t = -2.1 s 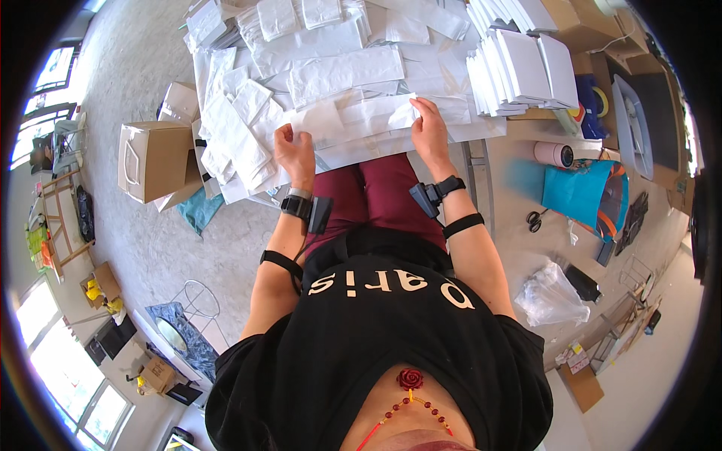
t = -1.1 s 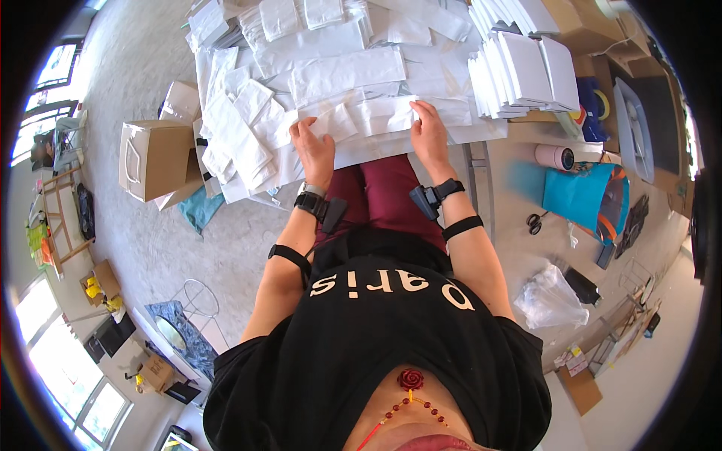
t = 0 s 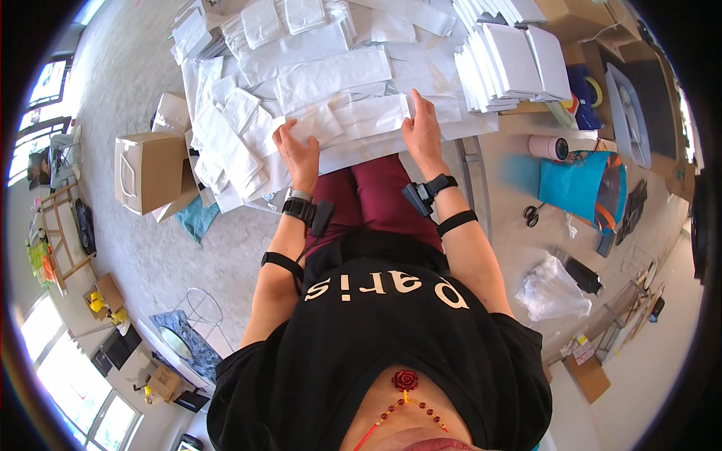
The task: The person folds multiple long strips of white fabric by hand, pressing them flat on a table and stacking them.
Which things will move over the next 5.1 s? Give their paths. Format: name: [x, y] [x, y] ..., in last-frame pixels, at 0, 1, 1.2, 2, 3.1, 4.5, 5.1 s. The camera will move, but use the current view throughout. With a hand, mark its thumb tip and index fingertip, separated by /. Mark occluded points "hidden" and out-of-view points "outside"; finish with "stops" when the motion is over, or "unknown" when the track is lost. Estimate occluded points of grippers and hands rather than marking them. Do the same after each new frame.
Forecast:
white fabric strip: [381, 114] [384, 113] [384, 113] [415, 110] [392, 109] [383, 113] [381, 114]
left hand: [309, 140]/[294, 122] [323, 128]/[313, 107] [364, 129]/[366, 112] [403, 120]/[403, 98] [378, 99]/[378, 106] [357, 111]/[351, 112] [357, 111]/[350, 113]
right hand: [408, 119]/[415, 90] [406, 117]/[417, 94] [420, 113]/[430, 98] [451, 115]/[460, 115] [393, 115]/[394, 106] [402, 108]/[401, 97] [401, 113]/[399, 100]

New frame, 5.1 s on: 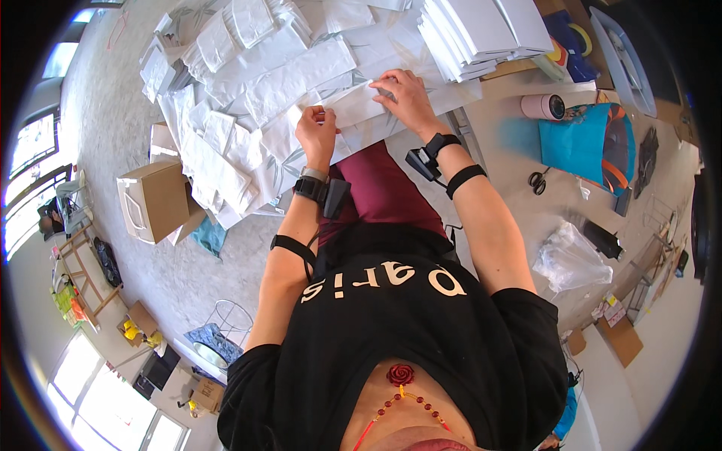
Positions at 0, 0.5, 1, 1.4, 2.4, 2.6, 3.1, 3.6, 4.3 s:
white fabric strip: [282, 133] [282, 133] [282, 133] [282, 133] [282, 133] [283, 132] [296, 115] [330, 101] [328, 107]
left hand: [331, 107]/[325, 110] [329, 102]/[324, 107] [340, 113]/[329, 101] [378, 141]/[354, 107] [273, 143]/[270, 146] [270, 136]/[268, 138] [316, 136]/[297, 126] [311, 137]/[293, 131] [321, 123]/[337, 125]
right hand: [376, 99]/[371, 87] [377, 103]/[372, 88] [380, 109]/[370, 86] [383, 107]/[372, 84] [352, 118]/[338, 99] [339, 119]/[331, 97] [310, 101]/[317, 101] [356, 76]/[359, 79] [338, 92]/[340, 87]

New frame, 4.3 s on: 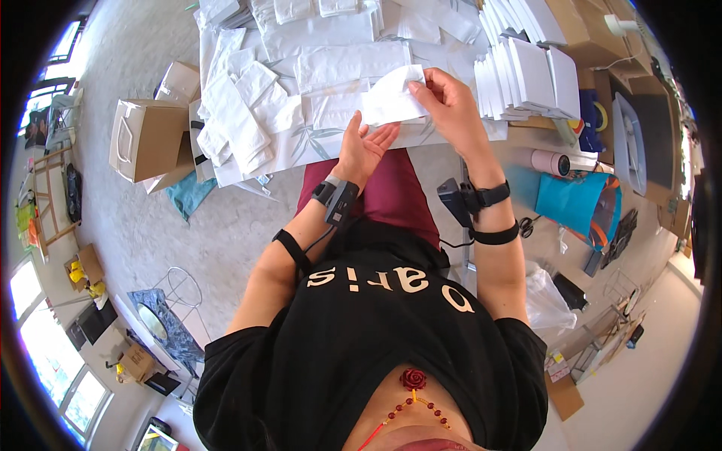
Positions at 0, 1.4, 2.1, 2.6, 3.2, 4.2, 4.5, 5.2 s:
white fabric strip: [389, 97] [407, 108] [410, 108] [410, 106] [408, 107] [406, 106] stops
left hand: [361, 112]/[369, 121] [365, 101]/[353, 93] [364, 100]/[354, 93] [364, 101]/[353, 94] [391, 143]/[384, 109] [392, 141]/[380, 103] unknown
right hand: [411, 86]/[410, 83] [467, 105]/[472, 100] [466, 107]/[471, 99] [467, 107]/[472, 97] [468, 106]/[472, 97] [467, 108]/[473, 97] [439, 117]/[455, 99] [388, 127]/[401, 96]

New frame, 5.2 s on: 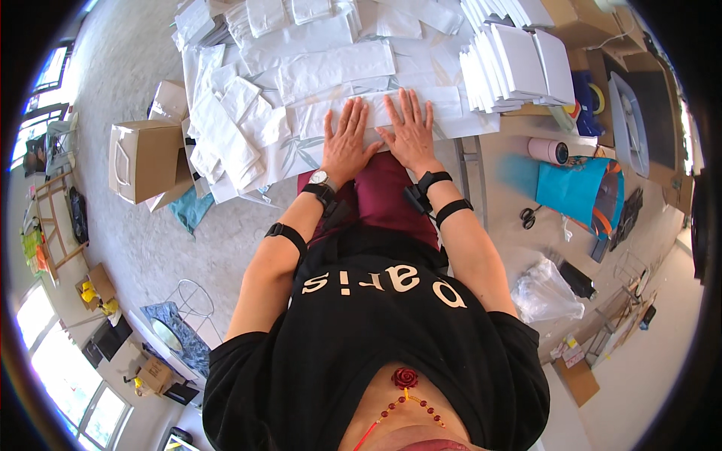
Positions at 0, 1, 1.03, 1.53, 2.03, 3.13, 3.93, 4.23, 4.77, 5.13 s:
white fabric strip: [381, 109] [355, 112] [355, 112] [350, 112] [356, 110] [384, 107] [386, 108] [386, 108] [404, 106] [404, 106]
left hand: [381, 142]/[365, 104] [304, 128]/[297, 126] [304, 127]/[297, 125] [314, 118]/[312, 116] [332, 109]/[339, 105] [345, 94]/[357, 94] [385, 135]/[368, 98] [384, 139]/[368, 102] [383, 143]/[369, 105] [368, 135]/[368, 107]
right hand: [377, 129]/[386, 96] [358, 121]/[354, 104] [358, 122]/[353, 103] [358, 126]/[352, 102] [356, 125]/[350, 101] [384, 112]/[399, 96] [405, 106]/[409, 92] [406, 105]/[410, 90] [381, 118]/[389, 93] [366, 132]/[381, 99]

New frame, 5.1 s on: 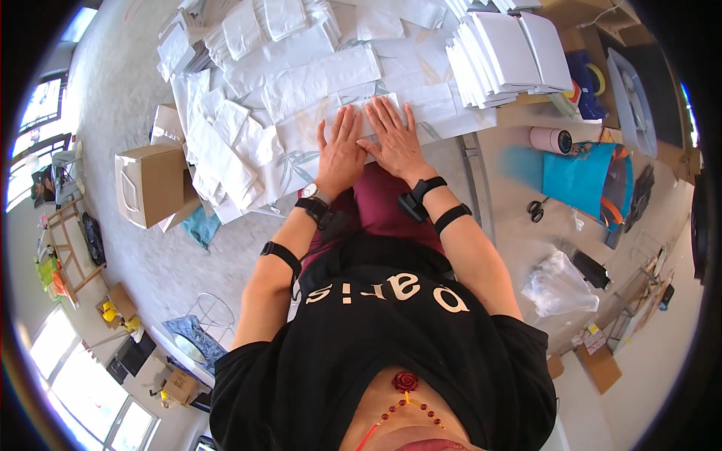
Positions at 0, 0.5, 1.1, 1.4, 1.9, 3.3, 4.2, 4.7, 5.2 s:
white fabric strip: [322, 80] [322, 80] [320, 81] [314, 80] [289, 90] [310, 148] [308, 151] [313, 145] [330, 138]
left hand: [361, 144]/[358, 115] [374, 83]/[371, 77] [356, 71]/[356, 70] [326, 68]/[331, 67] [292, 70]/[298, 69] [358, 127]/[353, 115] [352, 122]/[348, 120] [361, 140]/[359, 125] [299, 166]/[286, 167]
right hand: [359, 142]/[370, 106] [362, 143]/[372, 110] [362, 145]/[370, 105] [360, 143]/[370, 105] [365, 132]/[370, 103] [374, 127]/[362, 112] [359, 120]/[359, 117] [364, 113]/[365, 115] [379, 115]/[380, 119]

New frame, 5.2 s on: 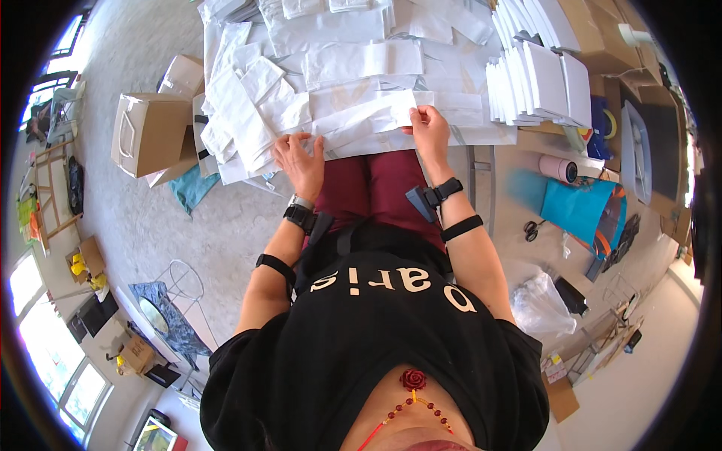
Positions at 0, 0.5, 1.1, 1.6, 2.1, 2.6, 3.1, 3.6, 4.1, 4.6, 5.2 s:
white fabric strip: [426, 104] [426, 104] [426, 104] [426, 104] [426, 104] [426, 104] [426, 104] [426, 104] [442, 104] [450, 103] [451, 98]
white fabric strip: [361, 118] [367, 121] [370, 122] [370, 121] [356, 110] [324, 106] [331, 104] stops
left hand: [319, 140]/[305, 138] [322, 134]/[315, 133] [324, 137]/[316, 133] [321, 136]/[314, 134] [298, 117]/[291, 117] [266, 120]/[260, 117] [306, 114]/[299, 94] [411, 121]/[420, 105] [422, 113]/[425, 99] [427, 118]/[430, 97] [429, 109]/[424, 93]
right hand: [411, 109]/[410, 113] [415, 117]/[417, 118] [418, 120]/[421, 119] [416, 120]/[420, 119] [408, 111]/[410, 110] [401, 114]/[404, 109] [473, 118]/[483, 115] [471, 114]/[476, 114] [472, 115]/[479, 110] [469, 110]/[476, 100] [443, 107]/[460, 89]

